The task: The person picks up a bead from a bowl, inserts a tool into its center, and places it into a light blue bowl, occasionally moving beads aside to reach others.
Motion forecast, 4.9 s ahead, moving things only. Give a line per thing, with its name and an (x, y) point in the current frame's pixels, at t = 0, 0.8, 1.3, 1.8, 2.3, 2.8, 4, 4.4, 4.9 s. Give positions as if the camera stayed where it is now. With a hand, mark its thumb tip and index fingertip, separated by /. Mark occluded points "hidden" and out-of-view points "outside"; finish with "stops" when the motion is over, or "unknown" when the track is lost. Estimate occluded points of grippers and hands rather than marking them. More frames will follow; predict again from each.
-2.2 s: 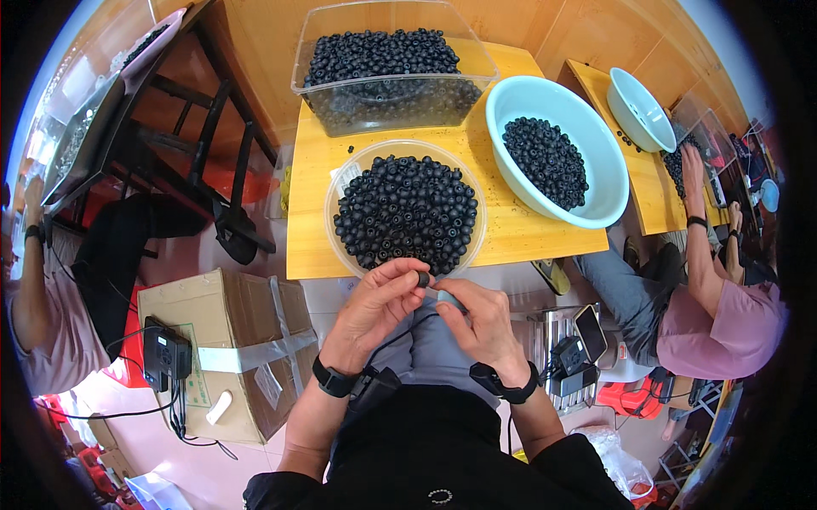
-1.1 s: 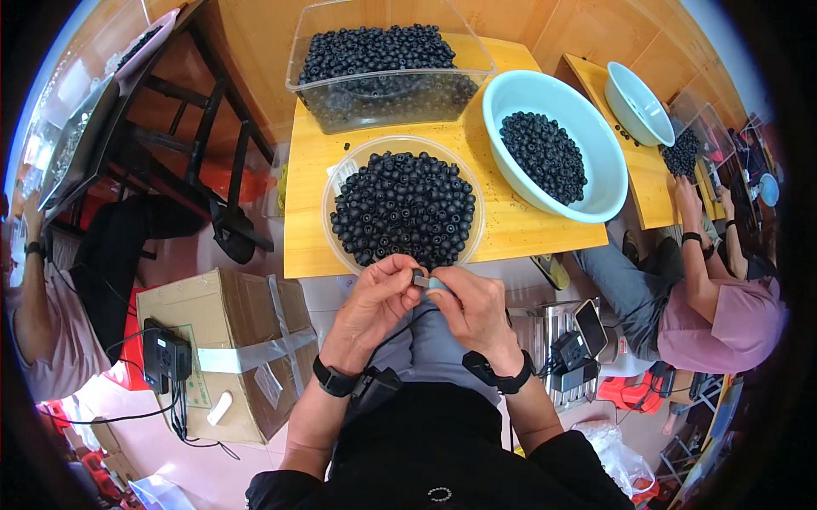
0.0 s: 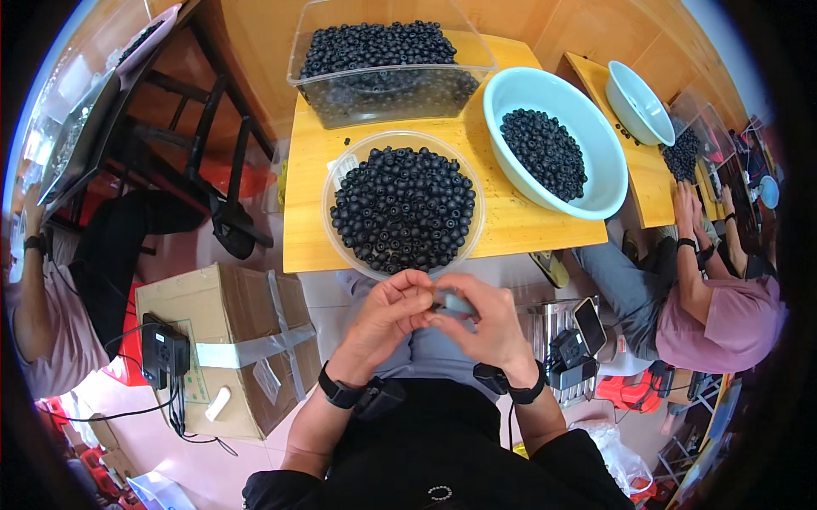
light blue craft knife: (457, 303) (519, 243) (487, 277) (452, 288) (438, 291) (443, 269) (440, 284) (440, 303) (551, 224)
black bead: hidden hidden (400, 253) (410, 270) (415, 276) (413, 299) (413, 290) hidden hidden
left hand: (423, 297)/(428, 284) (366, 257)/(362, 245) (406, 260)/(405, 243) (401, 275)/(410, 255) (403, 278)/(408, 261) (401, 302)/(404, 289) (398, 292)/(401, 276) (416, 298)/(416, 276) (385, 245)/(384, 233)
right hand: (437, 308)/(442, 286) (504, 241)/(510, 222) (470, 275)/(474, 261) (440, 292)/(444, 275) (428, 297)/(434, 286) (442, 274)/(446, 263) (435, 294)/(439, 281) (425, 316)/(422, 290) (533, 218)/(542, 191)

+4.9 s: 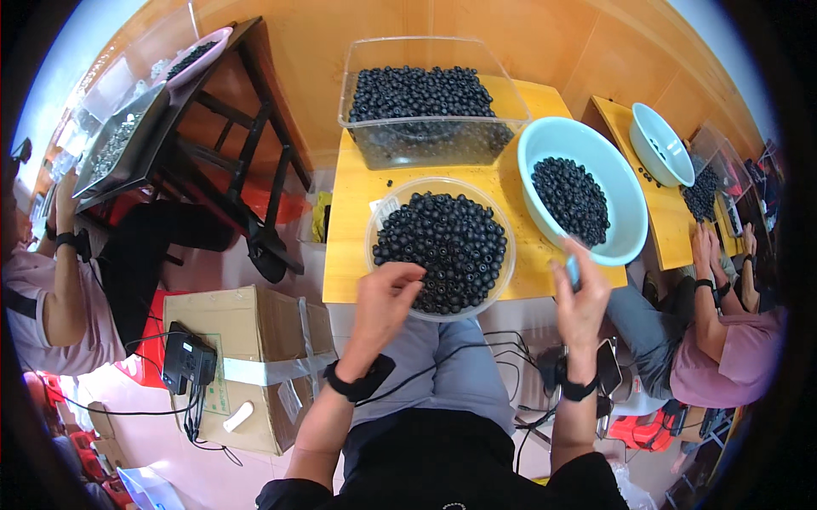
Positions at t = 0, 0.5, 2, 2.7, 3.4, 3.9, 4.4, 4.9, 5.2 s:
light blue craft knife: (573, 270) (519, 318) (468, 327) (460, 331) (470, 334) (617, 241) (541, 260) (533, 251) (533, 245)
left hand: (420, 283)/(420, 272) (438, 284)/(438, 269) (432, 317)/(436, 308) (420, 316)/(427, 305) (431, 328)/(438, 314) (400, 316)/(400, 301) (354, 273)/(337, 243) (354, 264)/(336, 237) (356, 259)/(338, 233)
right hand: (557, 265)/(566, 240) (505, 313)/(508, 301) (458, 333)/(464, 322) (452, 340)/(460, 325) (453, 344)/(459, 321) (596, 231)/(616, 201) (534, 259)/(541, 244) (532, 256)/(538, 246) (534, 251)/(538, 245)

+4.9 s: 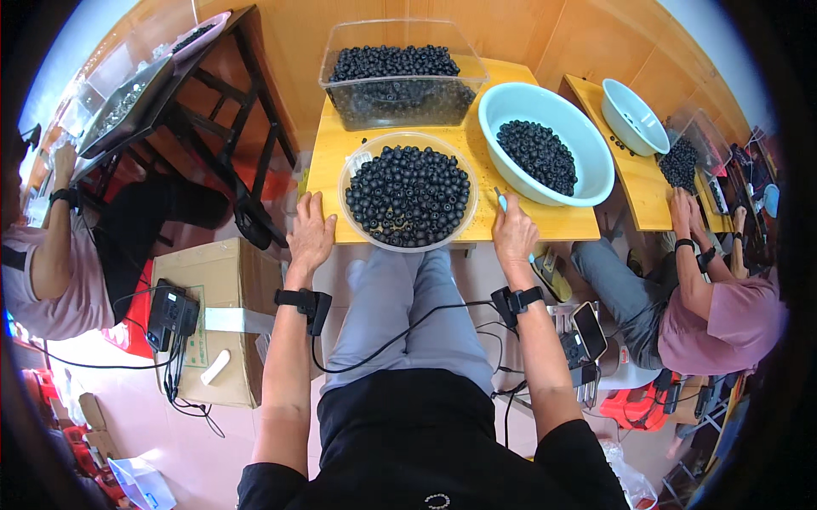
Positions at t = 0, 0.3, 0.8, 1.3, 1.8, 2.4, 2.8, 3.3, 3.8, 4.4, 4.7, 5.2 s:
light blue craft knife: (503, 204) (503, 199) (509, 196) (505, 198) (504, 201) (501, 201) (502, 209) (502, 214) (501, 218) (488, 63) (537, 15) (560, 19)
left hand: (333, 218)/(317, 194) (335, 213)/(318, 190) (341, 209)/(324, 187) (338, 213)/(321, 189) (338, 215)/(321, 190) (334, 216)/(319, 193) (336, 224)/(318, 198) (335, 229)/(318, 202) (295, 167)/(295, 132) (246, 149)/(259, 104) (263, 63)/(279, 28) (265, 58)/(279, 30)
right hand: (502, 209)/(507, 199) (504, 205)/(508, 198) (512, 204)/(513, 196) (507, 206)/(510, 194) (509, 207)/(510, 199) (507, 209)/(507, 202) (506, 214)/(506, 205) (507, 217)/(506, 207) (503, 221)/(504, 209) outside/(681, 63) unknown

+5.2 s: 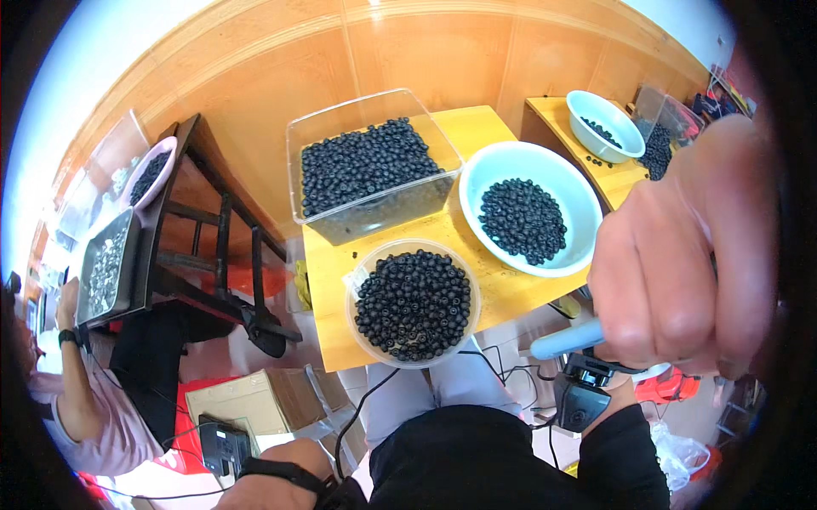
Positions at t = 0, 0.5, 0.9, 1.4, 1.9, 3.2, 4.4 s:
light blue craft knife: (581, 337) (572, 308) (564, 300) (579, 317) (704, 259) (462, 334) (434, 344)
left hand: (265, 344)/(260, 305) (221, 331)/(220, 301) (219, 352)/(219, 333) (269, 415)/(271, 406) (269, 429)/(273, 429) (392, 326)/(399, 318) (404, 337)/(408, 327)
right hand: (746, 379)/(720, 373) (753, 360)/(719, 359) (731, 340)/(707, 342) (710, 345)/(666, 248) (738, 388)/(659, 337) (448, 336)/(448, 332) (431, 350)/(426, 341)

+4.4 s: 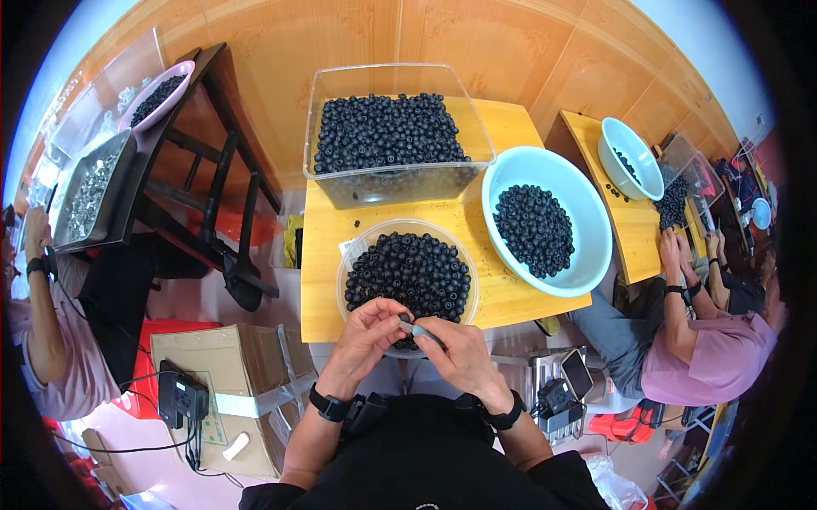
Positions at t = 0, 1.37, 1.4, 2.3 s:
light blue craft knife: (423, 333) hidden hidden (445, 326)
black bead: (403, 319) (403, 323) (404, 323) (406, 336)

